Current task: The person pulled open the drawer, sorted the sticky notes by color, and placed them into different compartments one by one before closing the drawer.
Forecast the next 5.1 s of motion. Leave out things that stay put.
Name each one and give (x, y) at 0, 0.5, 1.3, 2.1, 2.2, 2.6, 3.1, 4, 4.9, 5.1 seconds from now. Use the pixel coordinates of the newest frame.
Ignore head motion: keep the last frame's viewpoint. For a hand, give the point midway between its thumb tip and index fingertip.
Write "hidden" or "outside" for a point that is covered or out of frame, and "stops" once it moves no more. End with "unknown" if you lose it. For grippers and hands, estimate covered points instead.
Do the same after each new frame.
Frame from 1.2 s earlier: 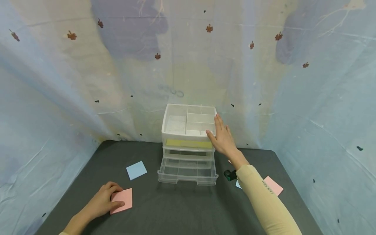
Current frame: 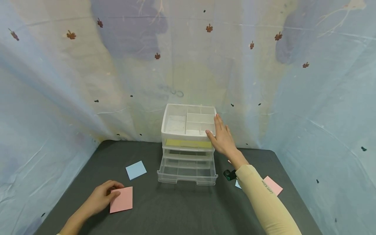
pink sticky note pad: (122, 200) (125, 195) (140, 176) (161, 165) (163, 164) (174, 161) (188, 160) (202, 166) (203, 171) (202, 171)
left hand: (119, 192) (122, 186) (132, 169) (154, 158) (156, 156) (168, 154) (184, 153) (201, 160) (202, 164) (201, 165)

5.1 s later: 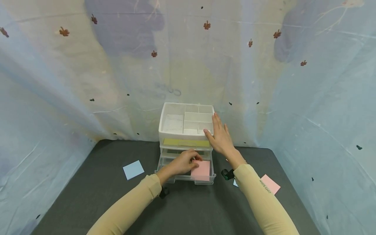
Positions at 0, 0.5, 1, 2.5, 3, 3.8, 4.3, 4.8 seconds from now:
left hand: (199, 164) (198, 167) (197, 168) (169, 133) (163, 124) (162, 124) unknown

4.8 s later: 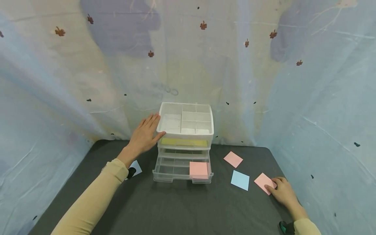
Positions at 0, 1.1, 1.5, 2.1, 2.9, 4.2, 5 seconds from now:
pink sticky note pad: (265, 183) (265, 184) (265, 185) (266, 184) (258, 173) (238, 160) (224, 158)
right hand: (268, 183) (270, 183) (274, 183) (274, 181) (265, 169) (246, 157) (230, 153)

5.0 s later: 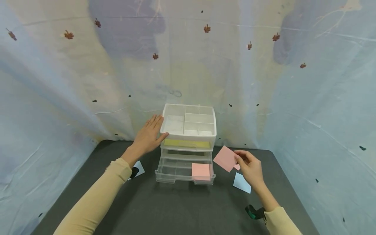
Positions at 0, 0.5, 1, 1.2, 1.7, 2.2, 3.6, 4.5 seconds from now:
pink sticky note pad: (226, 159) (215, 159) (206, 160) (202, 161) (196, 163) (188, 164) (184, 168) (184, 170)
right hand: (233, 155) (220, 154) (210, 155) (207, 155) (199, 157) (191, 158) (185, 164) (186, 165)

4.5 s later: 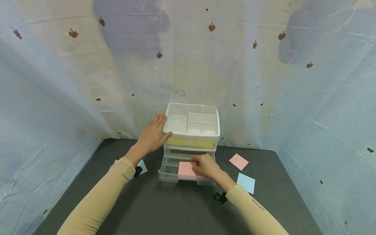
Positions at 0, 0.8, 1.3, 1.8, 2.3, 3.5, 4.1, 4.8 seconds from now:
right hand: (189, 165) (190, 160) (201, 156) (214, 154) (224, 156) (242, 161) stops

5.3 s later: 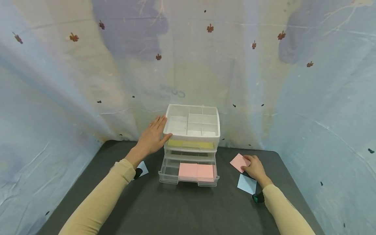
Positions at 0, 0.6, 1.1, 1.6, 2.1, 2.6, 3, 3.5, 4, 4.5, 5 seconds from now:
pink sticky note pad: (240, 163) (239, 163) (239, 161) (240, 159) (240, 157) (235, 154) (229, 152) (219, 153) (208, 155) (198, 158) (188, 159)
right hand: (241, 163) (242, 160) (241, 158) (244, 157) (244, 155) (239, 152) (233, 151) (222, 152) (211, 152) (201, 155) (190, 157)

